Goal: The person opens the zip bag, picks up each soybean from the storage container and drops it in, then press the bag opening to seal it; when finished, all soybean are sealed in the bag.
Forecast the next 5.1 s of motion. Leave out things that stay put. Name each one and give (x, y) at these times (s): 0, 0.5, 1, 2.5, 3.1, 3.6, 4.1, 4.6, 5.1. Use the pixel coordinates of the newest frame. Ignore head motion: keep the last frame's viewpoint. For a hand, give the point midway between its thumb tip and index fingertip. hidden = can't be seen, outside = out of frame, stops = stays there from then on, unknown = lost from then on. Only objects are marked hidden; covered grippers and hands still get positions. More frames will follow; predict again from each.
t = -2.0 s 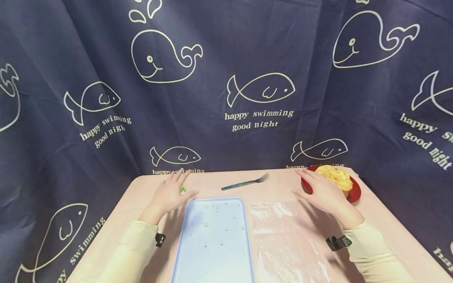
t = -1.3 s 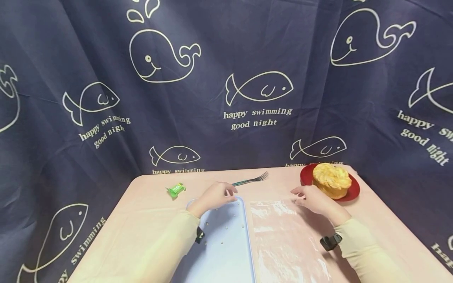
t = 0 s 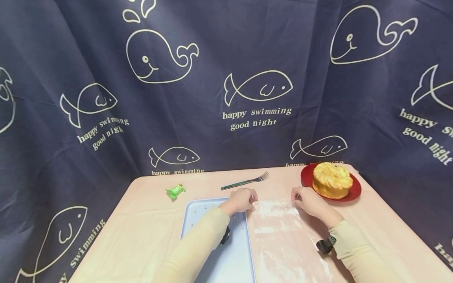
clear plastic zip bag: (288, 241) (286, 242) (286, 243) (286, 240) (283, 238) (282, 232) stops
left hand: (259, 207) (258, 203) (256, 201) (273, 202) (273, 211) (272, 212) (270, 209) (235, 188) (231, 202)
right hand: (298, 203) (301, 200) (285, 200) (282, 197) (285, 191) (287, 190) (287, 199) stops

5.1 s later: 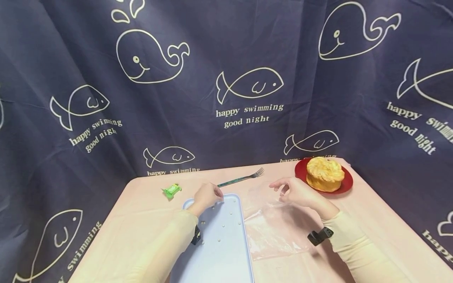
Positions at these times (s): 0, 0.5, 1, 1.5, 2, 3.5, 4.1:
soybean: (219, 202) (222, 201) (226, 194) (250, 184) (265, 190) hidden hidden
soybean: hidden hidden hidden hidden hidden (234, 202) (240, 185)
left hand: (227, 200) (227, 201) (230, 195) (254, 185) (270, 190) (239, 202) (244, 186)

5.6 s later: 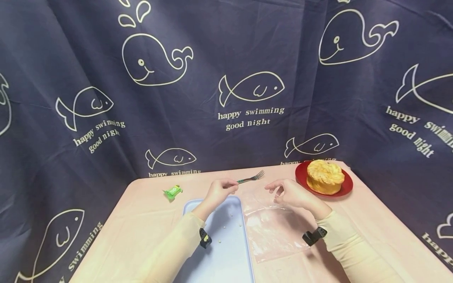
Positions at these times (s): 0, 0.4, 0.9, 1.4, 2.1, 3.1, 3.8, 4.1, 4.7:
soybean: hidden hidden (233, 217) (236, 207) (256, 188) hidden hidden hidden hidden
soybean: hidden hidden hidden hidden hidden hidden hidden (215, 206) (233, 190)
left hand: (242, 187) (239, 207) (238, 216) (240, 207) (260, 188) (237, 182) (221, 205) (220, 207) (237, 190)

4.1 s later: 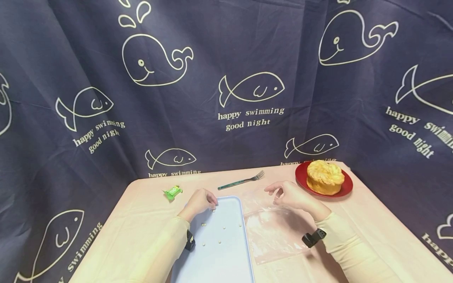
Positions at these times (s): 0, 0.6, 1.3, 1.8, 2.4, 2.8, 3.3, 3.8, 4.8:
soybean: (214, 207) (233, 190) (257, 194) hidden hidden hidden hidden hidden hidden
soybean: hidden hidden hidden hidden (212, 211) (213, 212) (219, 204) (243, 188) hidden
left hand: (220, 207) (237, 191) (261, 194) (244, 184) (218, 207) (218, 212) (223, 205) (247, 187) (249, 187)

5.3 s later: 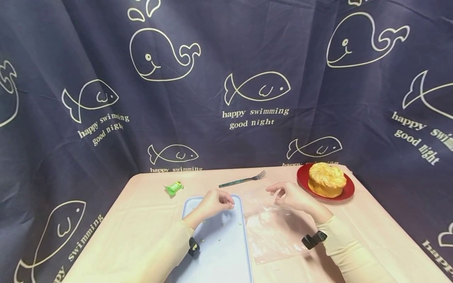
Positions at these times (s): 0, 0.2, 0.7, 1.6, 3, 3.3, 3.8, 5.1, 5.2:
soybean: (224, 226) (224, 226) (224, 226) (237, 197) hidden hidden hidden hidden hidden
soybean: (240, 224) (240, 224) (240, 224) (240, 224) (240, 224) (240, 224) (240, 224) (236, 186) (240, 184)
left hand: (237, 206) (231, 219) (228, 226) (241, 198) (241, 190) (238, 202) (244, 222) (240, 187) (244, 184)

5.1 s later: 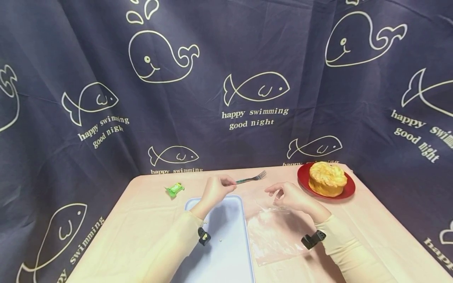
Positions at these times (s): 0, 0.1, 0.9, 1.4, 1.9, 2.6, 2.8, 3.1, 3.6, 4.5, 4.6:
soybean: (236, 186) (240, 184) (258, 192) hidden hidden hidden hidden hidden hidden hidden hidden
soybean: hidden hidden (204, 206) hidden hidden (211, 204) (212, 204) (219, 196) (244, 186) hidden hidden
left hand: (240, 187) (244, 184) (263, 191) (242, 193) (218, 197) (217, 205) (216, 206) (222, 198) (248, 187) (254, 190) (248, 188)

